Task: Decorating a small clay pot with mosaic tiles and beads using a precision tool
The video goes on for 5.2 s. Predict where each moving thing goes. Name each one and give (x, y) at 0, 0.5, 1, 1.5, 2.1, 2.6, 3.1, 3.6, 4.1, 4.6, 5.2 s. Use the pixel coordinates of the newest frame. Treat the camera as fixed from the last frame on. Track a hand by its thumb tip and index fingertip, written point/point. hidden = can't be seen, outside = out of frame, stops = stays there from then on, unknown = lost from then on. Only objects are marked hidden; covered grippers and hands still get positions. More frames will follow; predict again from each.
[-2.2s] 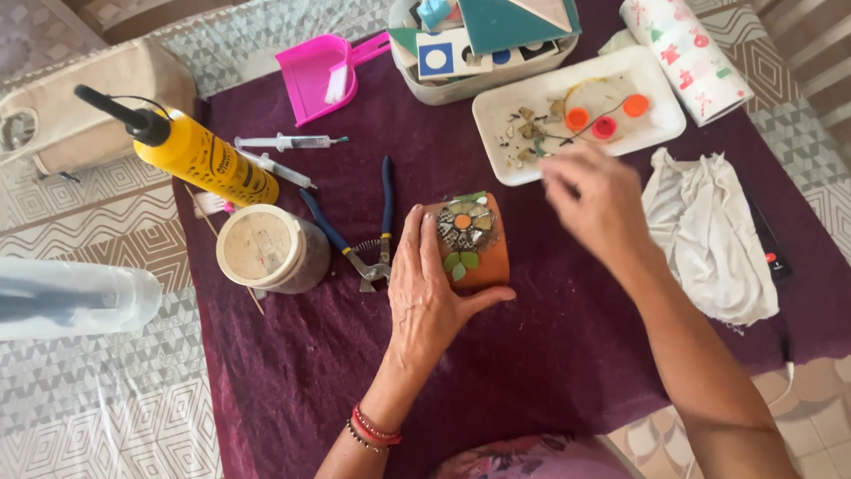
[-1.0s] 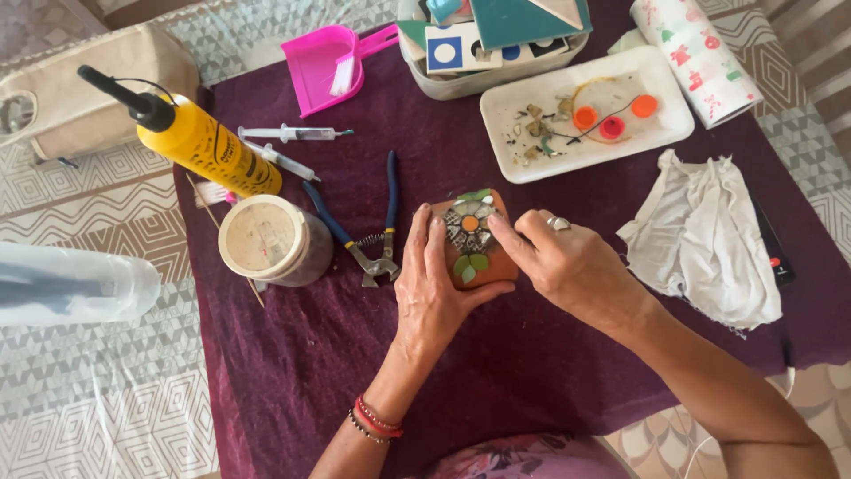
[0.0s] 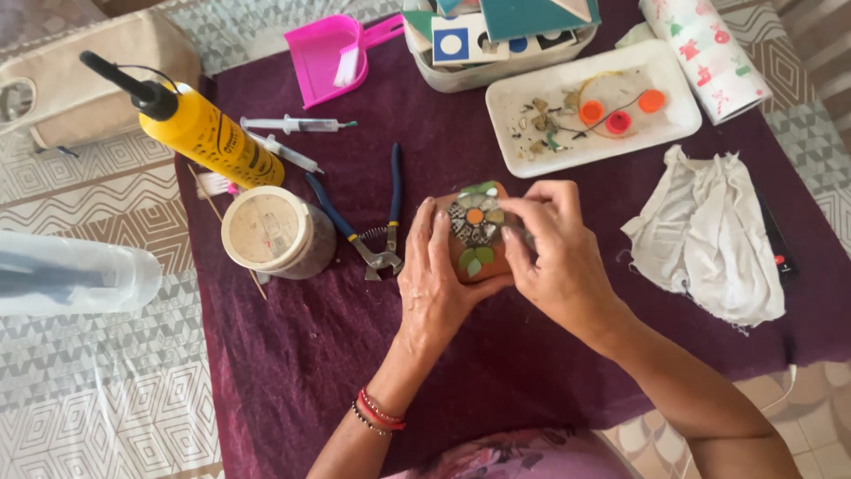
small clay pot with mosaic flower: (477, 232) (480, 232) (482, 235) (483, 233) (482, 232) (480, 231) (481, 231) (479, 234) (481, 233) (483, 233) (491, 221)
thin metal blade tool: (521, 230) (510, 216) hidden hidden hidden hidden hidden hidden hidden (578, 186) (577, 232)
left hand: (513, 277)/(443, 213) (512, 276)/(444, 215) (513, 277)/(445, 215) (512, 278)/(444, 214) (513, 278)/(444, 213) (512, 277)/(443, 213) (511, 275)/(444, 214) (512, 276)/(446, 211) (510, 279)/(449, 214) (500, 289)/(455, 204) (508, 262)/(458, 171)
right hand: (508, 228)/(504, 203) (527, 228)/(498, 219) (515, 213)/(497, 206) (504, 207)/(501, 209) (525, 204)/(510, 212) (505, 204)/(501, 207) (507, 200)/(503, 209) (512, 216)/(508, 222) (511, 221)/(511, 231) (575, 191)/(549, 154) (548, 231)/(553, 205)

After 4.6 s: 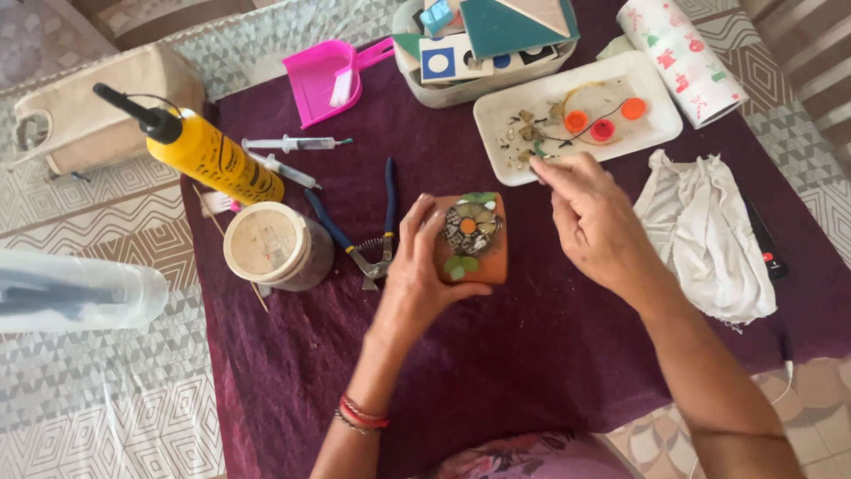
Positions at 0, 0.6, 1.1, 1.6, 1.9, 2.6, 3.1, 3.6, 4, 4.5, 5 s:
thin metal blade tool: (558, 189) (560, 233) (522, 247) (511, 244) (498, 242) (493, 241) (499, 245) (519, 246) (512, 250) (504, 243) (497, 244)
left hand: (490, 292)/(442, 211) (498, 266)/(444, 180) (493, 281)/(439, 193) (491, 275)/(445, 193) (486, 268)/(446, 192) (477, 267)/(443, 192) (478, 270)/(444, 193) (475, 271)/(442, 191) (466, 276)/(441, 189) stops
right hand: (556, 194)/(529, 160) (533, 233)/(535, 208) (528, 248)/(517, 251) (518, 248)/(507, 249) (517, 251)/(500, 246) (509, 241)/(492, 242) (502, 241)/(498, 245) (531, 258)/(504, 247) (527, 257)/(515, 263) (519, 238)/(518, 254) (504, 247)/(494, 251)

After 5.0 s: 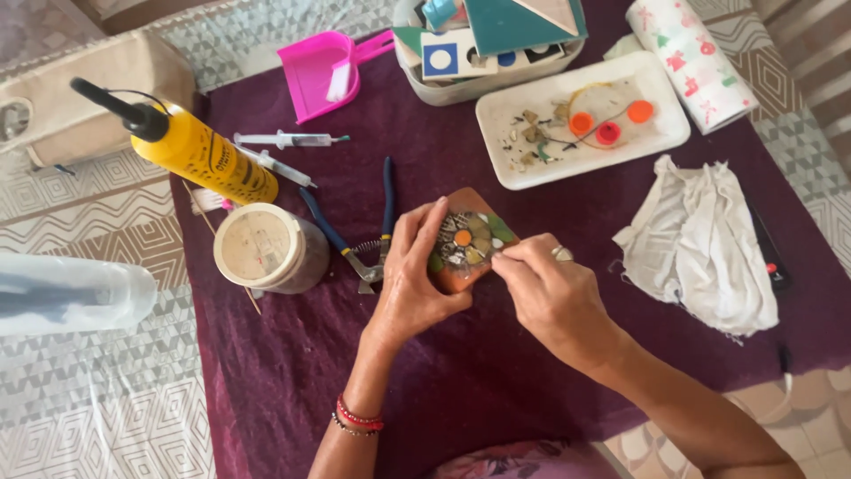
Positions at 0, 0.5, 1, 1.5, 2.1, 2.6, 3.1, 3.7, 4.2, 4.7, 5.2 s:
thin metal blade tool: (497, 255) (488, 254) hidden hidden (475, 245) (474, 250) (472, 255) (537, 150) (500, 194) (454, 265) (463, 242)
right hand: (505, 259)/(494, 263) (499, 251)/(505, 262) (519, 243)/(510, 257) (522, 248)/(502, 255) (484, 246)/(514, 249) (524, 183)/(512, 174) (476, 264)/(453, 259) (498, 159)/(501, 158) (487, 200)/(500, 195) (463, 252)/(470, 252) (462, 243)/(461, 240)

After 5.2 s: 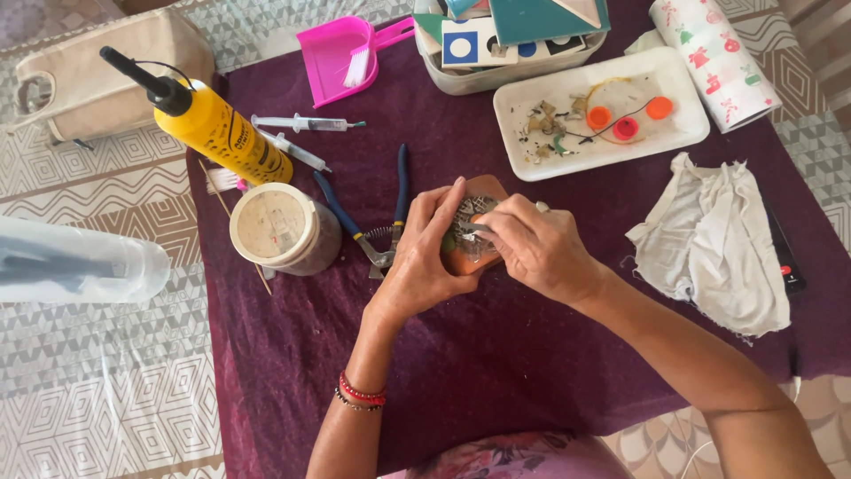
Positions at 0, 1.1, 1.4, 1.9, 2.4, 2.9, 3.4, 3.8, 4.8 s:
thin metal blade tool: (481, 228) (646, 113) (628, 98) (535, 231) (520, 253) (511, 249) (514, 245) (525, 243) (620, 130)
left hand: (474, 275)/(463, 180) (470, 272)/(460, 184) (466, 277)/(461, 184) (492, 286)/(460, 184) (506, 267)/(454, 187) stops
right hand: (480, 229)/(479, 226) (645, 87)/(619, 108) (610, 80)/(615, 89) (546, 251)/(538, 237) (524, 256)/(530, 259) (508, 252)/(506, 249) (518, 250)/(520, 254) (496, 242)/(501, 225) (587, 113)/(596, 119)

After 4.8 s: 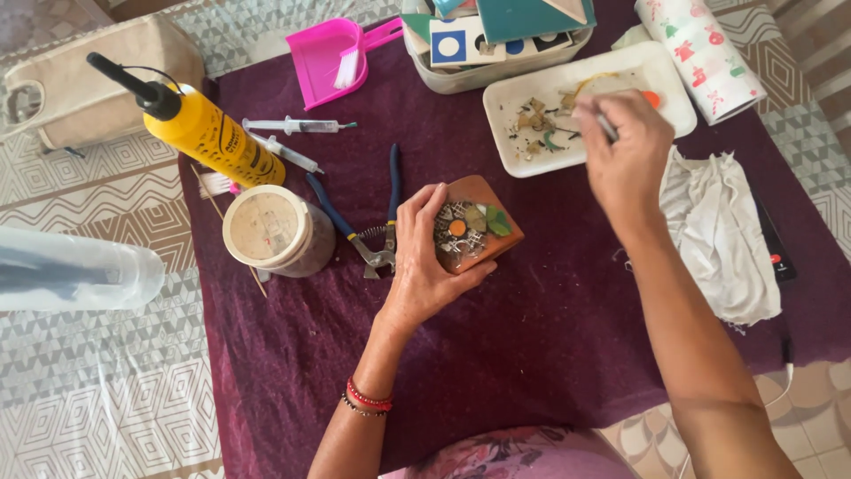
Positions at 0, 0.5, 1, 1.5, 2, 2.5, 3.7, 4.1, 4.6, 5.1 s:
thin metal blade tool: (605, 125) (523, 258) (496, 246) (488, 243) hidden hidden (492, 244) (483, 239) stops
left hand: (495, 268)/(444, 186) (491, 265)/(441, 185) (489, 259)/(442, 186) (472, 259)/(441, 185) (475, 257)/(439, 184) (468, 261)/(441, 184) (482, 259)/(442, 183) stops
right hand: (572, 109)/(581, 115) (505, 258)/(501, 247) (505, 258)/(500, 252) (486, 252)/(488, 244) (480, 246)/(485, 239) (490, 244)/(492, 247) (505, 254)/(488, 247) (485, 247)/(476, 248) (485, 249)/(473, 241) (483, 234)/(487, 235)

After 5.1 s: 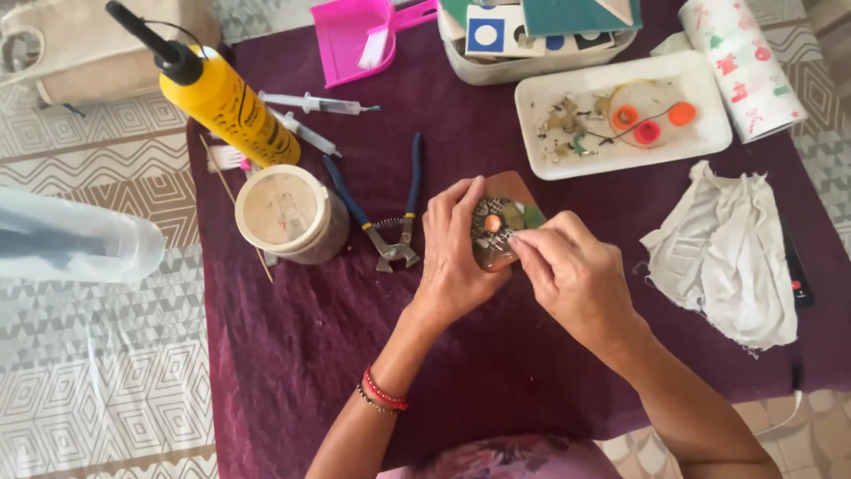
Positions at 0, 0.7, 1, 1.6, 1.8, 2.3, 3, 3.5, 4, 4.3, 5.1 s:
thin metal blade tool: (511, 237) (534, 243) (536, 253) (522, 235) (516, 231) hidden hidden (510, 231) (551, 190) (540, 209) (522, 232)
left hand: (504, 259)/(480, 179) (507, 281)/(479, 180) (521, 283)/(447, 168) (526, 274)/(461, 174) (521, 268)/(457, 175) (524, 266)/(476, 182) (527, 272)/(473, 182) (523, 269)/(475, 184) (517, 253)/(484, 192) (504, 233)/(481, 217) (499, 221)/(500, 218)
right hand: (516, 238)/(519, 239) (544, 249)/(537, 243) (552, 274)/(546, 263) (522, 246)/(513, 233) (509, 237)/(508, 228) (506, 225)/(510, 221) (551, 230)/(552, 223) (506, 243)/(509, 240) (567, 206)/(560, 195) (541, 215)/(538, 206) (512, 222)/(508, 215)

